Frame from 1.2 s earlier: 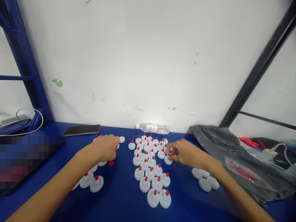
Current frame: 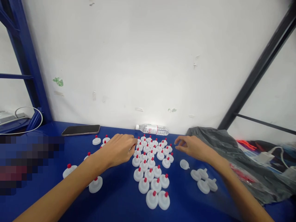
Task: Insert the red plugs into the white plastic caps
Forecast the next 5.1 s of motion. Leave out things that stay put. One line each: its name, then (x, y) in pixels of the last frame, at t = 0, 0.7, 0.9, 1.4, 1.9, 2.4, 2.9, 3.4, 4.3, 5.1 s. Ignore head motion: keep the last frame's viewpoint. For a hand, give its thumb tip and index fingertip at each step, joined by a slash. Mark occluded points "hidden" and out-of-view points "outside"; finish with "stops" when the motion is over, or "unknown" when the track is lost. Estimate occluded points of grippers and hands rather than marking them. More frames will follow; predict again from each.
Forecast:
white plastic cap: (185, 165) (187, 166) (173, 146) (156, 148) (156, 147) (156, 147) (157, 150) (160, 148) (178, 152) (174, 154)
small red plug: hidden hidden hidden (147, 145) (150, 144) (151, 148) (152, 151) (157, 145) (176, 147) (176, 150)
left hand: (133, 145)/(134, 149) (135, 145)/(133, 150) (137, 144)/(135, 148) (143, 145)/(147, 146) (147, 147)/(151, 147) (148, 146)/(150, 145) (139, 151)/(145, 155) (148, 147)/(143, 152) (112, 158)/(113, 158) (119, 154)/(117, 156)
right hand: (178, 147)/(176, 146) (186, 165)/(180, 160) (173, 144)/(169, 145) (157, 153)/(156, 145) (157, 152)/(156, 144) (156, 153)/(158, 144) (156, 157)/(156, 145) (160, 151)/(155, 142) (174, 148)/(176, 149) (197, 173)/(191, 168)

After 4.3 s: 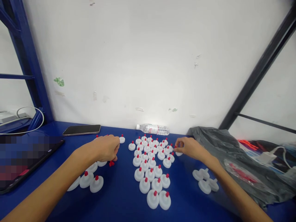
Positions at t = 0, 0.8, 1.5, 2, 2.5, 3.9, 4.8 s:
white plastic cap: (197, 175) (197, 175) (183, 165) (169, 147) (158, 154) (158, 155) (158, 151)
left hand: (113, 158)/(113, 158) (119, 154)/(118, 156) (130, 145)/(130, 149) (135, 141)/(139, 144) (149, 154)/(150, 154) (151, 154)/(145, 163) (152, 149)/(147, 158)
right hand: (175, 148)/(177, 148) (197, 173)/(191, 168) (189, 173)/(181, 163) (169, 151)/(168, 145) (156, 161)/(155, 152) (158, 163)/(153, 147) (157, 158)/(154, 145)

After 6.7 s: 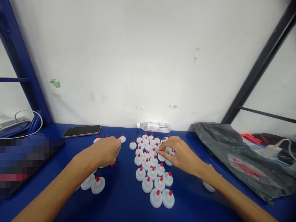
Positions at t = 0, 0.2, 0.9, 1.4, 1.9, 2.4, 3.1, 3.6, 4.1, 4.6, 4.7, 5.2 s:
white plastic cap: (209, 187) (209, 187) (209, 187) (193, 174) (161, 149) (163, 152) (161, 150) (161, 151) (180, 134) (178, 144) (178, 145) (175, 145)
small red plug: hidden hidden hidden hidden hidden hidden (155, 147) (167, 138) (175, 132) (180, 140) stops
small red plug: (162, 147) (162, 148) (161, 153) stops
left hand: (108, 157)/(115, 159) (109, 158)/(115, 160) (117, 152)/(121, 155) (131, 145)/(134, 148) (147, 146)/(152, 144) (154, 155)/(161, 156) (151, 148)/(153, 150) (149, 149)/(154, 158) (132, 144)/(124, 154) (115, 166)/(118, 165) (114, 166)/(118, 167) (114, 166)/(117, 163)
right hand: (159, 152)/(159, 154) (158, 154)/(157, 155) (197, 151)/(199, 153) (192, 169)/(193, 172) (154, 152)/(157, 144) (155, 157)/(159, 152) (160, 156)/(158, 148) (164, 159)/(159, 153) (175, 133)/(176, 133) (179, 141)/(180, 142) (178, 142)/(178, 142) (205, 169)/(201, 160)

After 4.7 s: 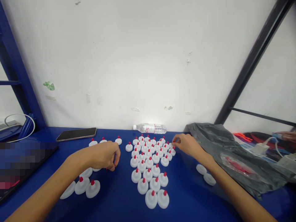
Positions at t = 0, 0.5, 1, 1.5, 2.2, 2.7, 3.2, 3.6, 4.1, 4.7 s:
white plastic cap: (201, 169) (200, 170) (199, 172) (190, 166) (170, 142) (155, 158) (155, 154) (157, 150) (156, 153) (156, 154)
left hand: (110, 169)/(113, 170) (109, 168)/(113, 166) (108, 162)/(113, 165) (124, 148)/(126, 151) (136, 147)/(138, 148) (145, 156)/(149, 156) (141, 153)/(144, 157) (149, 169)/(149, 173) (150, 182)/(152, 184) (152, 185)/(149, 187)
right hand: (173, 143)/(174, 143) (198, 168)/(195, 160) (189, 163)/(189, 158) (190, 166)/(185, 160) (168, 144)/(166, 139) (153, 165)/(151, 156) (154, 159)/(152, 150) (156, 154)/(153, 147) (155, 158)/(152, 150) (155, 159)/(152, 151)

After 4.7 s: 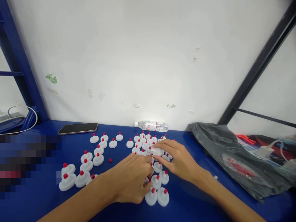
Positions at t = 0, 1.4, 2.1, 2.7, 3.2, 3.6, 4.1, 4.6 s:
white plastic cap: (158, 152) (158, 150) (158, 154) (160, 148) (183, 156) (177, 163) (177, 163) hidden
white plastic cap: (216, 178) (216, 178) (216, 178) (216, 178) (216, 178) (216, 178) (206, 175) (158, 151)
small red plug: hidden (152, 149) (151, 152) (153, 145) (179, 150) (179, 158) (179, 158) hidden
left hand: (152, 182)/(149, 183) (150, 150)/(150, 150) (151, 152)/(147, 157) (145, 147)/(145, 149) (107, 162)/(114, 159) (110, 160)/(114, 159) (120, 154)/(123, 156) (144, 138)/(146, 141)
right hand: (156, 156)/(153, 148) (156, 157)/(156, 145) (157, 160)/(156, 148) (161, 150)/(156, 144) (178, 152)/(181, 153) (190, 161)/(187, 155) (199, 173)/(197, 169) (154, 153)/(155, 143)

